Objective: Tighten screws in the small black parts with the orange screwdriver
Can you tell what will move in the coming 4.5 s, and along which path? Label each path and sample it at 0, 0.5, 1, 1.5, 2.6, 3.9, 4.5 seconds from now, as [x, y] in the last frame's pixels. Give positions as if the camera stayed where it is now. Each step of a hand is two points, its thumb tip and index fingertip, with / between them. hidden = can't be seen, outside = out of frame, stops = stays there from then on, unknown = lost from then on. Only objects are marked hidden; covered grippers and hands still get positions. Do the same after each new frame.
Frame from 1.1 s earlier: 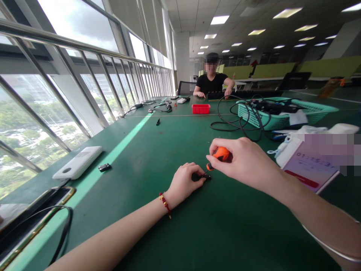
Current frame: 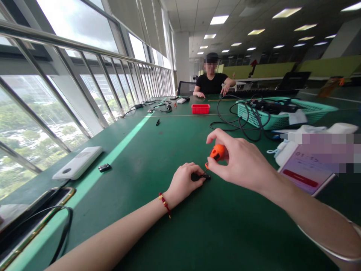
orange and black screwdriver: [215, 154] [219, 163] [216, 160] [218, 159] [212, 157] [214, 174] [214, 174]
right hand: [207, 157]/[209, 149] [204, 161]/[209, 152] [198, 161]/[208, 155] [201, 158]/[208, 153] [200, 160]/[207, 159] [211, 178]/[209, 175] [212, 178]/[208, 177]

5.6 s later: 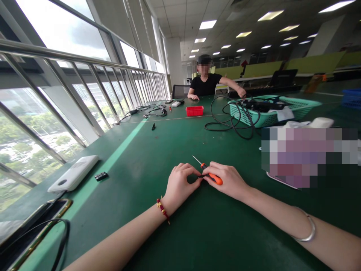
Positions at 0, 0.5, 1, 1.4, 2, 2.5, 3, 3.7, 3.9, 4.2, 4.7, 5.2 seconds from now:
orange and black screwdriver: [211, 175] [218, 165] [214, 171] [213, 174] [212, 176] [218, 166] [230, 173] [231, 178] [228, 178] [228, 177] [229, 178] [229, 183]
small black plastic part: [200, 176] [200, 181] [155, 184] [125, 186] [123, 187] [195, 178] [199, 176] stops
left hand: [201, 179]/[200, 178] [201, 184]/[202, 183] [157, 190]/[156, 189] [125, 190]/[123, 187] [127, 187]/[123, 188] [196, 181]/[194, 181] [201, 179]/[201, 179] stops
right hand: [206, 177]/[203, 177] [213, 167]/[209, 165] [210, 175]/[206, 174] [209, 177]/[204, 176] [209, 180]/[204, 178] [213, 168]/[209, 163] [220, 174]/[222, 172] [221, 180]/[223, 178] [220, 180]/[222, 179] [220, 180]/[222, 179] [219, 179]/[222, 178] [213, 176]/[220, 181]

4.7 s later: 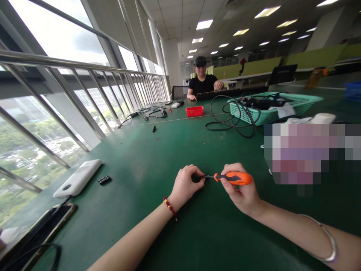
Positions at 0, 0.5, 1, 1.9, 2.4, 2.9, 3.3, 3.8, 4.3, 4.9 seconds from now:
orange and black screwdriver: [230, 178] [231, 183] [203, 152] [212, 155] [215, 155] [213, 157] [213, 155] [210, 154] [214, 161] [206, 157]
right hand: [221, 180]/[223, 179] [215, 177]/[222, 181] [201, 163]/[200, 152] [203, 155]/[212, 158] [208, 151]/[214, 155] [206, 155]/[212, 153] [208, 155]/[211, 148] [208, 157]/[208, 147] [202, 160]/[208, 156] [205, 161]/[201, 146]

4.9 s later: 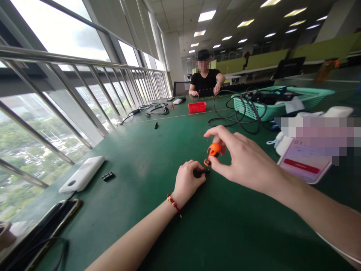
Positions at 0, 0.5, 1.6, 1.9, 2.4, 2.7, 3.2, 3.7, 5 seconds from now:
orange and black screwdriver: [212, 153] [220, 160] [224, 151] [224, 149] [223, 150] [221, 148] [222, 154] [223, 154] [230, 165]
right hand: [211, 157]/[207, 142] [209, 157]/[215, 165] [218, 148]/[220, 152] [215, 147]/[220, 144] [212, 145]/[217, 149] [216, 148]/[214, 139] [212, 149]/[220, 151] [213, 150]/[220, 150] [221, 161]/[221, 161]

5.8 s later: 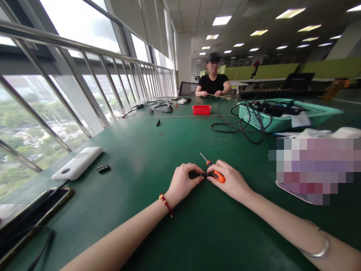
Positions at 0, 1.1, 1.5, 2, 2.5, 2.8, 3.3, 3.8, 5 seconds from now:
small black plastic part: [201, 175] [206, 177] [205, 176] [205, 175] [203, 180] [203, 180] [203, 180] [201, 182] [114, 186]
left hand: [202, 178]/[203, 176] [204, 177]/[205, 178] [203, 174]/[203, 177] [205, 178]/[203, 176] [204, 184]/[205, 183] [204, 184]/[205, 183] [204, 183]/[204, 181] [201, 185]/[204, 185] [115, 188]/[112, 187]

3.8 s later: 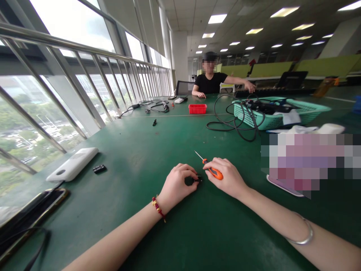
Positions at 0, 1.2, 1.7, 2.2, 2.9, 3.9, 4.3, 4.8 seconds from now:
orange and black screwdriver: [212, 169] [209, 174] [208, 175] [209, 175] [220, 166] [220, 182] [220, 185] [221, 191]
small black plastic part: [196, 180] [110, 186] [111, 186] [114, 187] [191, 169] [191, 171] stops
left hand: [196, 183]/[198, 183] [111, 188]/[109, 187] [112, 187]/[109, 188] [116, 188]/[114, 187] [194, 171]/[195, 171] [193, 174]/[194, 174] stops
right hand: [208, 172]/[205, 172] [206, 178]/[202, 178] [206, 179]/[202, 178] [206, 179]/[202, 178] [215, 169]/[214, 162] [210, 182]/[211, 181] [209, 184]/[211, 183] [209, 185]/[212, 172]

